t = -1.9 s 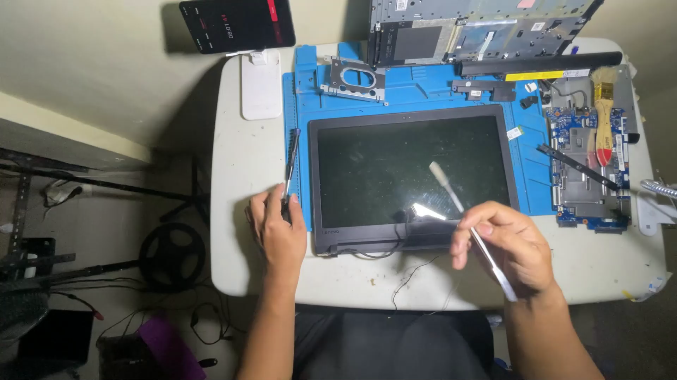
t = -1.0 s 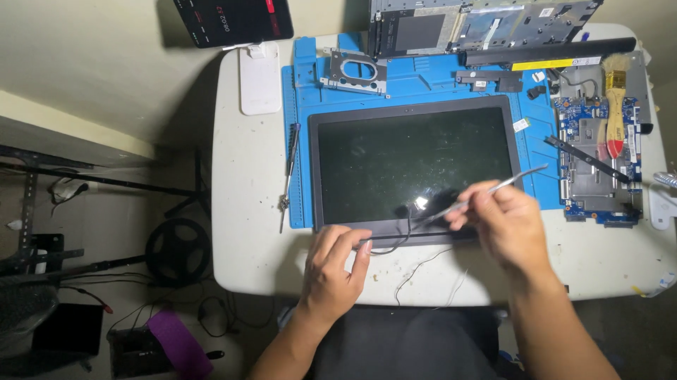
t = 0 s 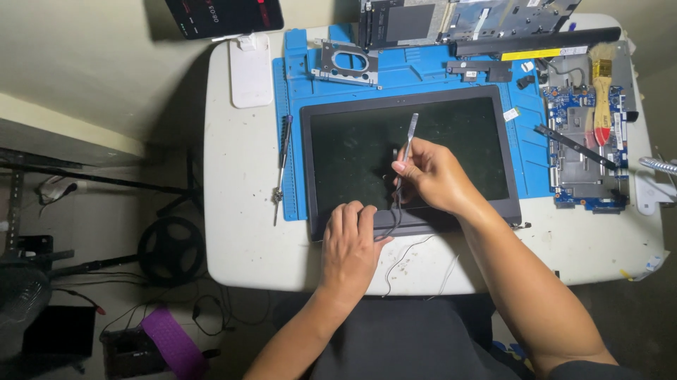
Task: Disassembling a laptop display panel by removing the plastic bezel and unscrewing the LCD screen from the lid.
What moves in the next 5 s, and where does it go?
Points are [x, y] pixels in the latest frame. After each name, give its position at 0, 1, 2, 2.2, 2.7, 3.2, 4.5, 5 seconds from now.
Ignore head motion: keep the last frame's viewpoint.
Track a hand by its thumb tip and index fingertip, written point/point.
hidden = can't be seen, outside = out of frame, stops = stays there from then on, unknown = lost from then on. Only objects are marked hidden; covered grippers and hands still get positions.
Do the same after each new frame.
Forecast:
metal pry tool: [405, 158] [508, 143] [410, 165] [381, 173] [378, 194] [370, 197] [362, 180] [367, 173]
left hand: [386, 237]/[373, 211] [460, 231]/[437, 203] [325, 202]/[319, 197] [300, 212]/[299, 200] [325, 199]/[331, 210] [290, 205]/[297, 202] [313, 201]/[306, 194] [313, 199]/[306, 193]
right hand: [392, 163]/[396, 169] [502, 141]/[505, 151] [395, 166]/[401, 168] [370, 167]/[379, 170] [404, 169]/[488, 136] [376, 196]/[351, 199] [341, 179]/[331, 182] [344, 171]/[340, 174]

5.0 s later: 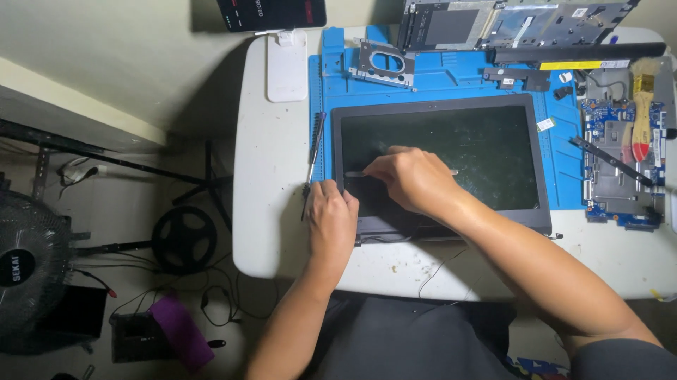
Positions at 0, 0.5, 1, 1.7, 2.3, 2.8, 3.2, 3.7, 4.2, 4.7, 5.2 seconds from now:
metal pry tool: [400, 173] [391, 150] [405, 137] [387, 121] [431, 114] [437, 100] [468, 102] [529, 97] [546, 117] [553, 161] [548, 173]
left hand: [341, 196]/[334, 190] [335, 176]/[332, 167] [332, 172]/[331, 164] [335, 147]/[332, 143] [340, 130]/[329, 116] [350, 105]/[350, 88] [344, 107]/[345, 90] [369, 104]/[362, 93] [360, 103]/[357, 96] [358, 104]/[353, 94] [352, 104]/[351, 94]
right hand: [378, 170]/[372, 172] [366, 145]/[362, 150] [384, 129]/[380, 131] [366, 125]/[363, 126] [407, 125]/[410, 102] [415, 103]/[428, 91] [456, 99]/[454, 86] [509, 98]/[523, 84] [531, 125]/[544, 124] [539, 165]/[554, 172] [536, 177]/[555, 182]

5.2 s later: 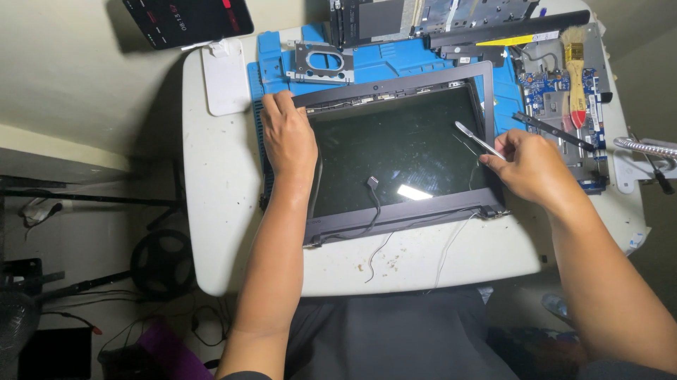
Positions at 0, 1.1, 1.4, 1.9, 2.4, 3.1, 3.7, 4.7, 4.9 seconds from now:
metal pry tool: [495, 152] [370, 228] [363, 222] [401, 134] [317, 170] [359, 164] [430, 210] [492, 125] [497, 131]
left hand: [295, 110]/[290, 100] [297, 212]/[277, 172] [294, 213]/[290, 197] [289, 202]/[293, 205] [286, 200]/[291, 204] [287, 196]/[295, 205] [329, 214]/[298, 180] [446, 224]/[421, 206] [454, 221]/[434, 208]
right hand: [485, 158]/[502, 160] [365, 231]/[353, 214] [364, 229]/[354, 215] [371, 138]/[372, 135] [299, 206]/[324, 195] [336, 210]/[364, 193] [416, 239]/[420, 205] [488, 124]/[478, 105] [502, 124]/[481, 134]

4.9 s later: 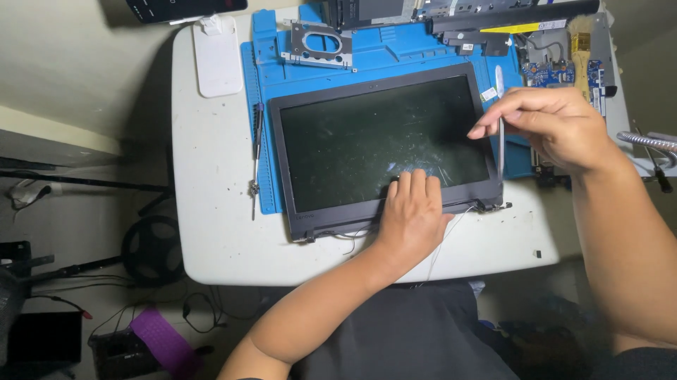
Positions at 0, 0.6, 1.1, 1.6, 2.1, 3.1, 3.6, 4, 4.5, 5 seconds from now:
metal pry tool: [500, 122] [528, 83] [486, 115] [462, 138] [543, 93] [508, 144] [514, 144] [531, 150] [578, 119] [564, 77]
black plastic screen bezel: [397, 208] [395, 206] [397, 207] [396, 209] [397, 206] [399, 204] [397, 199] [397, 189] [411, 155] [408, 123]
left hand: [451, 215]/[431, 201] [463, 208]/[441, 193] [475, 209]/[449, 193] [476, 210]/[452, 191] [466, 203]/[447, 191] [456, 190]/[468, 173] [438, 181]/[468, 160] [447, 178]/[470, 153] [279, 158]/[213, 136] [272, 126]/[274, 112]
right hand: [505, 116]/[484, 125] [501, 108]/[484, 122] [476, 133]/[478, 132] [460, 152]/[480, 164] [542, 100]/[536, 114] [500, 155]/[490, 150] [495, 152]/[496, 136] [502, 164]/[505, 156] [533, 130]/[539, 127] [527, 81]/[528, 78]

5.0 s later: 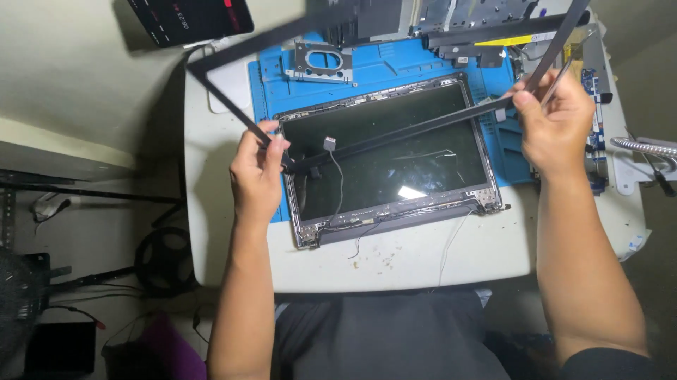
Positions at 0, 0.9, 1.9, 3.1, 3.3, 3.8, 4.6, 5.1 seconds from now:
metal pry tool: [553, 87] [509, 109] [592, 17] [523, 14] [492, 4] [473, 2] [473, 3] [445, 71]
black plastic screen bezel: [404, 133] [376, 147] [448, 32] [438, 27] stops
metal hard drive caddy: [320, 62] [320, 62] hidden [323, 65] [312, 63] [303, 65] [303, 57] [302, 58]
left hand: [275, 139]/[277, 126] [330, 215]/[331, 215] [341, 34]/[331, 23] [316, 91]/[307, 37] [309, 92]/[298, 33] [293, 89]/[283, 44] [301, 87]/[287, 40] [265, 160]/[249, 155]
right hand: [519, 91]/[519, 88] [474, 111]/[477, 111] [565, 18]/[564, 3] [515, 25]/outside [490, 18]/outside [473, 16]/outside [474, 17]/outside [451, 73]/[445, 67]

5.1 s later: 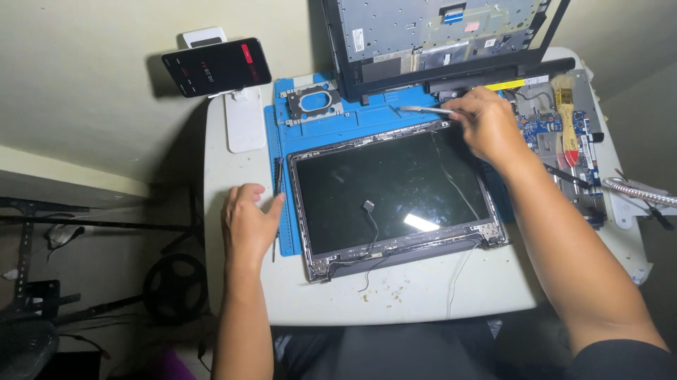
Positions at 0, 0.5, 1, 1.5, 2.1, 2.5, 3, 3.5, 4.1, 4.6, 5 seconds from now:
metal pry tool: [444, 112] [376, 107] stops
precision screwdriver: [277, 201] [266, 201] [265, 198] [395, 189] [479, 84] [479, 87] [479, 84] [474, 89] [461, 88] [479, 83] [477, 85]
left hand: [278, 195]/[263, 190] [272, 208]/[269, 205] [289, 205]/[294, 203] [386, 232]/[368, 198] [324, 217]/[298, 189] stops
right hand: [450, 113]/[445, 108] [382, 105]/[382, 104] [353, 174]/[353, 116] [412, 187]/[451, 149] [502, 71]/[529, 45] [492, 71]/[530, 45] [498, 66]/[533, 41] [484, 73]/[520, 53] [476, 83]/[491, 65] [503, 77]/[514, 61] [502, 84]/[506, 68]

